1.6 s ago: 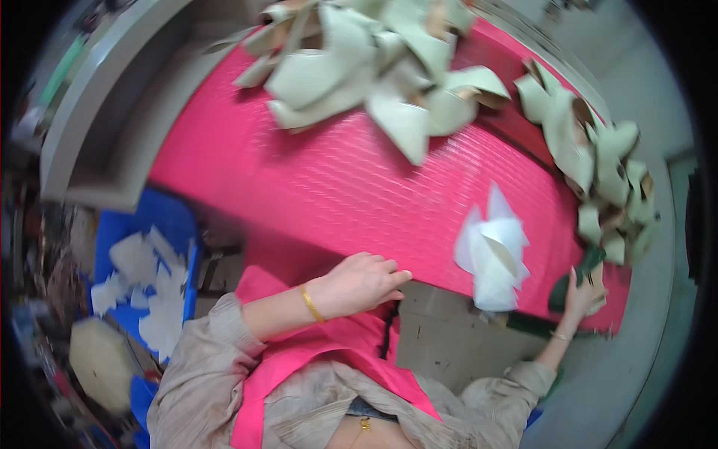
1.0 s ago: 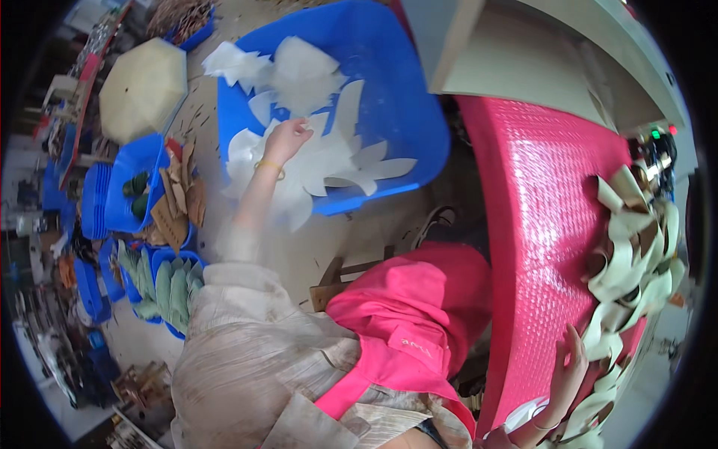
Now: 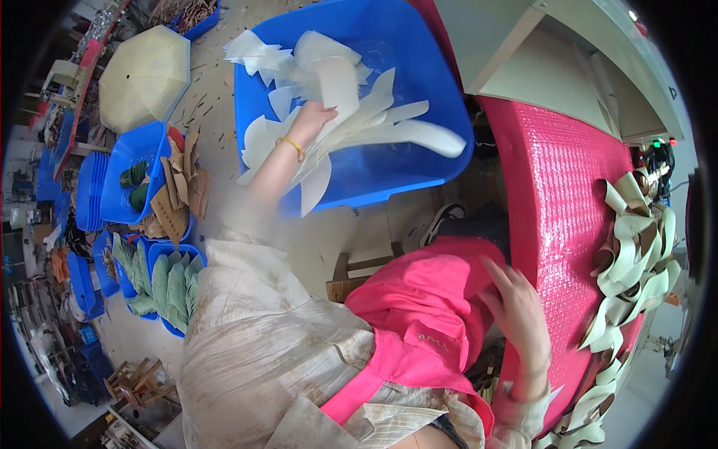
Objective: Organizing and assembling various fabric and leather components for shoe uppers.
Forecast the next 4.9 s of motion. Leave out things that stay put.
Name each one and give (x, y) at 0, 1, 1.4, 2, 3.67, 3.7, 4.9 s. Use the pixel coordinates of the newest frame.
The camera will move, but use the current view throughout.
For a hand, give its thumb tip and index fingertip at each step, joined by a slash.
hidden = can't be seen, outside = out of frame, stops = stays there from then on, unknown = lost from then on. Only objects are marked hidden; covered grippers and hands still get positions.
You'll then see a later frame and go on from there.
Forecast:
bunch of white cut strips: (331, 129) (343, 145) (318, 142) (431, 139) (382, 167) stops
white curved strip: hidden hidden hidden hidden (542, 263) (539, 264) (573, 264)
left hand: (334, 109)/(338, 112) (291, 92)/(292, 84) (225, 79)/(228, 73) (482, 250)/(509, 235) (544, 209)/(532, 205) (542, 207)/(531, 204) (474, 215)/(481, 204)
right hand: (487, 295)/(491, 258) (397, 173)/(386, 161) (388, 170)/(380, 159) (512, 198)/(505, 174) (538, 267)/(550, 260) (533, 273)/(547, 266) (564, 265)/(571, 232)

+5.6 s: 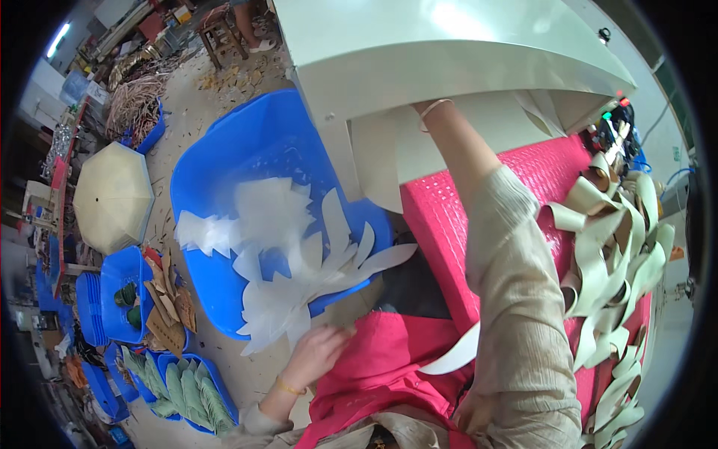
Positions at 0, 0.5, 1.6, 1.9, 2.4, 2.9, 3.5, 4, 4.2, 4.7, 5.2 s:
white curved strip: hidden hidden (552, 209) (439, 104) (419, 128) (393, 123) (400, 140) stops
white curved strip: hidden hidden (468, 305) (467, 307) (468, 311) (456, 327) (480, 315) (502, 260) (503, 201) (452, 151) (449, 136)
white curved strip: hidden hidden hidden hidden hidden hidden hidden (416, 344) (430, 345) (417, 309) (414, 298)
white curved strip: hidden hidden hidden hidden hidden hidden hidden (413, 346) (427, 347) (415, 311) (412, 301)
left hand: (344, 346)/(350, 334) (426, 357)/(431, 345) (428, 323)/(424, 295) (431, 330)/(430, 303) (432, 330)/(436, 309) (434, 342)/(438, 323) (435, 322)/(458, 316) (407, 348)/(418, 323) (400, 371)/(410, 350) (385, 350)/(387, 330) (390, 342)/(382, 300)
right hand: (380, 69)/(382, 66) (474, 193)/(459, 183) (569, 191)/(557, 176) (441, 90)/(441, 73) (436, 132)/(429, 117) (406, 123)/(406, 106) (448, 358)/(464, 319) (552, 223)/(545, 224) (525, 153)/(522, 151) (444, 61)/(444, 57) (433, 68)/(436, 53)

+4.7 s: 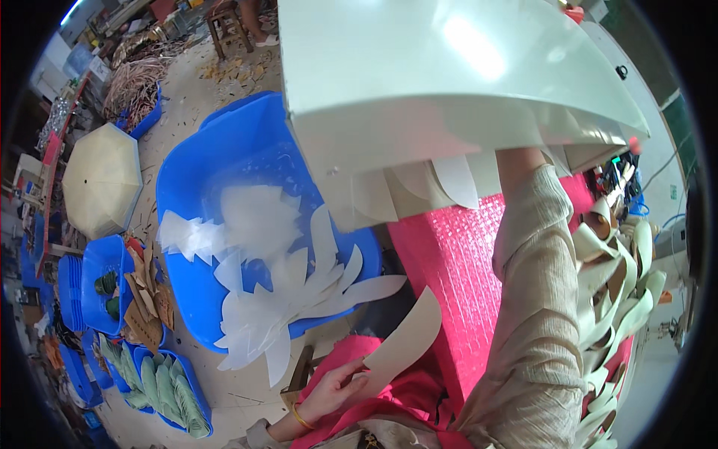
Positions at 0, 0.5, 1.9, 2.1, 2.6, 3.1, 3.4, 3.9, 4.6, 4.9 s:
white curved strip: (454, 180) (455, 165) (463, 154) stops
white curved strip: (402, 342) (401, 333) (347, 379) (338, 378) (374, 354) (447, 283) (465, 250) (510, 196) (493, 156) (494, 149)
white curved strip: (399, 345) (397, 337) (336, 392) (327, 390) (348, 381) (265, 326) (106, 344) (196, 345) (236, 373) (378, 339)
left hand: (366, 381)/(369, 360) (371, 376)/(367, 333) (319, 429)/(333, 420) (303, 417)/(322, 410) (342, 406)/(342, 403) (163, 365)/(167, 347) (98, 382)/(97, 372) (111, 391)/(109, 376) (178, 383)/(180, 349) (307, 253)/(317, 232)
right hand: (460, 83)/(459, 79) (447, 90)/(453, 74) (363, 422)/(337, 422) (341, 426)/(330, 421) (370, 391)/(372, 391) (525, 285)/(521, 288) (519, 289)/(554, 268) (518, 168)/(516, 163) (470, 89)/(475, 72) (418, 398)/(404, 352)

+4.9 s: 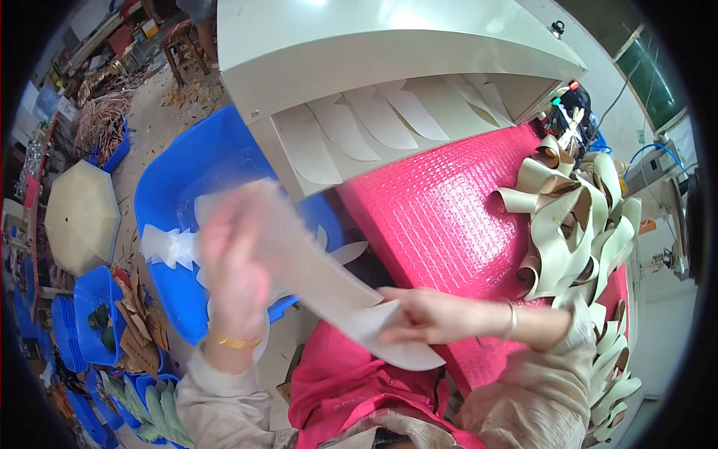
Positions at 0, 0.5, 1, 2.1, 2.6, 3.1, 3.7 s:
white curved strip: (331, 290) (450, 102) (434, 106) (424, 87) stops
pale green shoe upper: hidden hidden hidden (539, 245) (583, 237) (596, 242) (620, 284)
pale green shoe upper: hidden hidden hidden (529, 168) (532, 177) (531, 198) (531, 198)
pale green shoe upper: hidden hidden hidden hidden (553, 275) (550, 277) (551, 297)
left hand: (243, 202)/(251, 187) (409, 277)/(421, 268) (374, 307)/(385, 292) (511, 203)/(526, 185) (508, 175)/(512, 169) (553, 254)/(570, 233) (524, 310)/(543, 304)
right hand: (385, 345)/(362, 302) (448, 93)/(448, 81) (433, 108)/(433, 89) (588, 207)/(585, 205) (610, 223)/(607, 224) (617, 245)/(615, 236) (640, 315)/(641, 305)

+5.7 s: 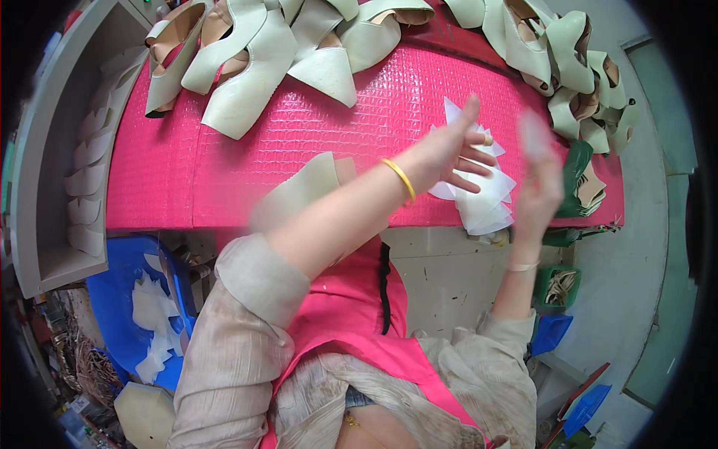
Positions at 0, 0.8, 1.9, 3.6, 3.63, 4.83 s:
pale green shoe upper: (305, 191) (340, 231) (289, 214) (312, 293) (315, 292) (296, 220)
white triangular toe piece: (534, 137) (354, 281) (322, 229) (317, 169) (317, 169) (259, 192)
left hand: (486, 144)/(487, 151) (331, 227)/(315, 202) (264, 232)/(267, 206) (274, 310)/(266, 296) (282, 313)/(277, 298) (238, 178)/(248, 197)
right hand: (516, 164)/(518, 148) (376, 241)/(371, 252) (332, 189)/(313, 193) (310, 297)/(310, 277) (305, 296)/(306, 273) (279, 176)/(288, 182)

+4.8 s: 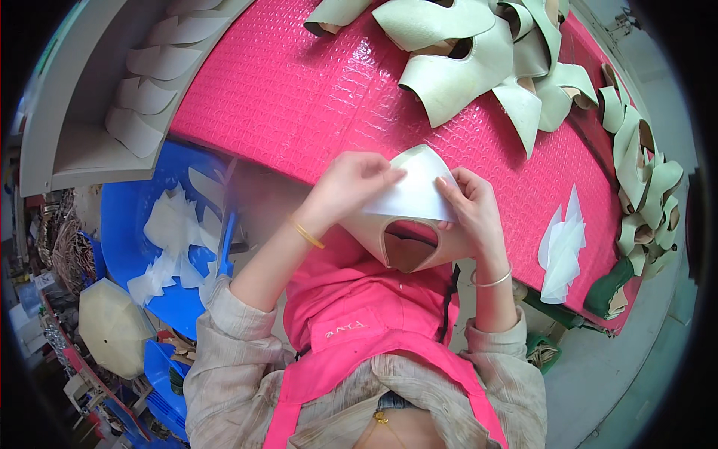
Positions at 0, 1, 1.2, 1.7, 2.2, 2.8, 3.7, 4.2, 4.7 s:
pale green shoe upper: (409, 219) (410, 219) (411, 220) (420, 212) (424, 207) (362, 101) (353, 131) stops
pale green shoe upper: (458, 76) (458, 76) (458, 76) (458, 76) (457, 36) (464, 43) (438, 57) stops
white triangular toe piece: (417, 189) (414, 185) (410, 180) (421, 187) (450, 171) (310, 57) (336, 72) stops
left hand: (397, 160)/(389, 181) (365, 218)/(384, 198) (356, 222)/(377, 202) (392, 197)/(393, 162) (419, 184)/(423, 155) (295, 70)/(278, 49) outside unknown
right hand: (437, 180)/(439, 189) (440, 202)/(457, 175) (386, 224)/(384, 174) (487, 167)/(487, 148) (461, 9)/(456, 10) (452, 67)/(440, 61) (476, 167)/(470, 165) (508, 57)/(455, 64) (632, 267)/(625, 79)

